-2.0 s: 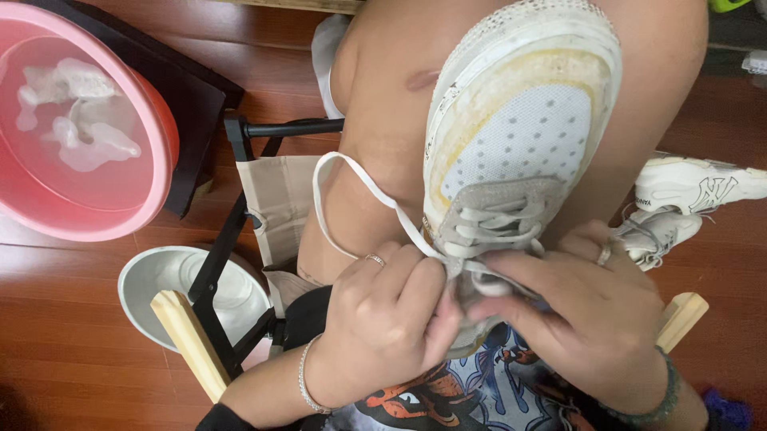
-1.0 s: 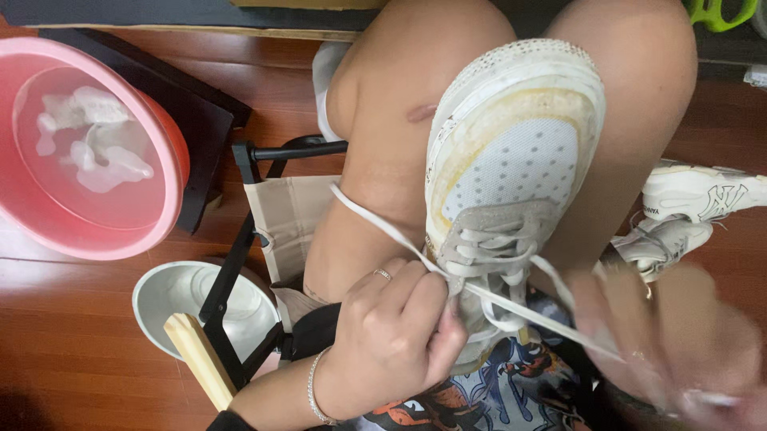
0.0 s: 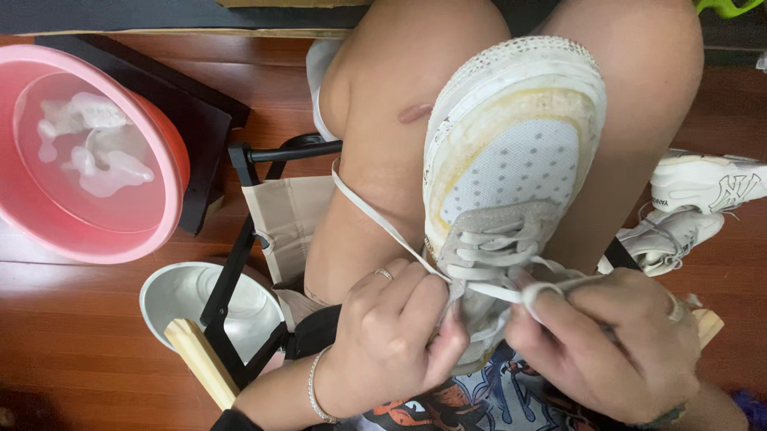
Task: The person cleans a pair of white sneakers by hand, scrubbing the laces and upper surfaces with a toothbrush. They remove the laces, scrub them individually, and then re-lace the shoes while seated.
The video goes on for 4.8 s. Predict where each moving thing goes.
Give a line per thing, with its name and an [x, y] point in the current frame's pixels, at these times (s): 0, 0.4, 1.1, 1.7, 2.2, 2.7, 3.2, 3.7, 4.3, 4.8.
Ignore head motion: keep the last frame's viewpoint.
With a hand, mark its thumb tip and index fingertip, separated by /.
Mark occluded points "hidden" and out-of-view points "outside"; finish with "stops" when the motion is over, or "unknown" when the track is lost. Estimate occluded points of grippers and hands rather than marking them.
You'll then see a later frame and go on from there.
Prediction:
white sneaker with yellowed trim: [501, 219] [499, 219] [503, 211] [493, 201] [481, 208] [488, 210] [482, 214] [472, 223] stops
white shoelace: [509, 287] [518, 314] [506, 281] [535, 305] [494, 258] [494, 268] [493, 271] [480, 261] [513, 295] [502, 249]
left hand: [456, 309]/[433, 309] [449, 308]/[426, 310] [450, 305]/[429, 306] [451, 298]/[434, 298] [443, 290]/[432, 290] [433, 274]/[420, 279] [442, 285]/[428, 288] [444, 291]/[430, 298] [453, 296]/[472, 244] [457, 316]/[472, 273]
right hand: [526, 306]/[534, 287] [633, 362]/[612, 346] [503, 296]/[537, 299] [571, 376]/[615, 360] [512, 319]/[531, 272] [508, 298]/[519, 283] [493, 295]/[508, 268] [493, 298]/[508, 292] outside [487, 314]/[501, 263]

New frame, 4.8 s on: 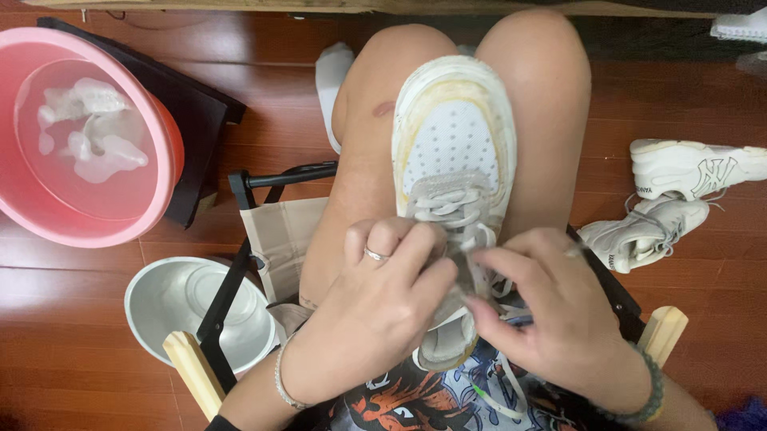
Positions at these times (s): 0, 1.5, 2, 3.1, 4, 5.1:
white sneaker with yellowed trim: [453, 210] [460, 199] [451, 204] [434, 197] [431, 207] [438, 222]
white shoelace: [479, 239] [482, 229] [488, 250] [463, 225] [482, 242] [523, 190]
left hand: [439, 299]/[451, 258] [445, 285]/[465, 245] [447, 288]/[467, 251] [467, 229]/[458, 231] [450, 246]/[478, 247] [470, 288]/[495, 264]
right hand: [468, 300]/[479, 251] [479, 275]/[480, 250] [466, 254]/[513, 256] [464, 241]/[479, 223] [455, 310]/[477, 244] [620, 207]/[601, 192]

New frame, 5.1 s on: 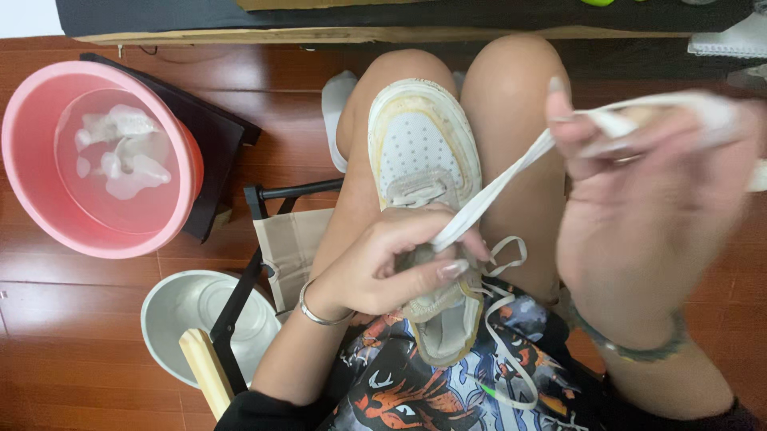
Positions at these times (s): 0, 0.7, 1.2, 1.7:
white shoelace: [509, 177] [453, 288] [420, 318] [465, 323]
left hand: [461, 276]/[486, 253] [420, 269]/[464, 286] [377, 345]/[374, 348] [432, 262]/[460, 205]
right hand: [602, 189]/[586, 178] [571, 349]/[550, 364] outside/[552, 424] outside/[552, 416]

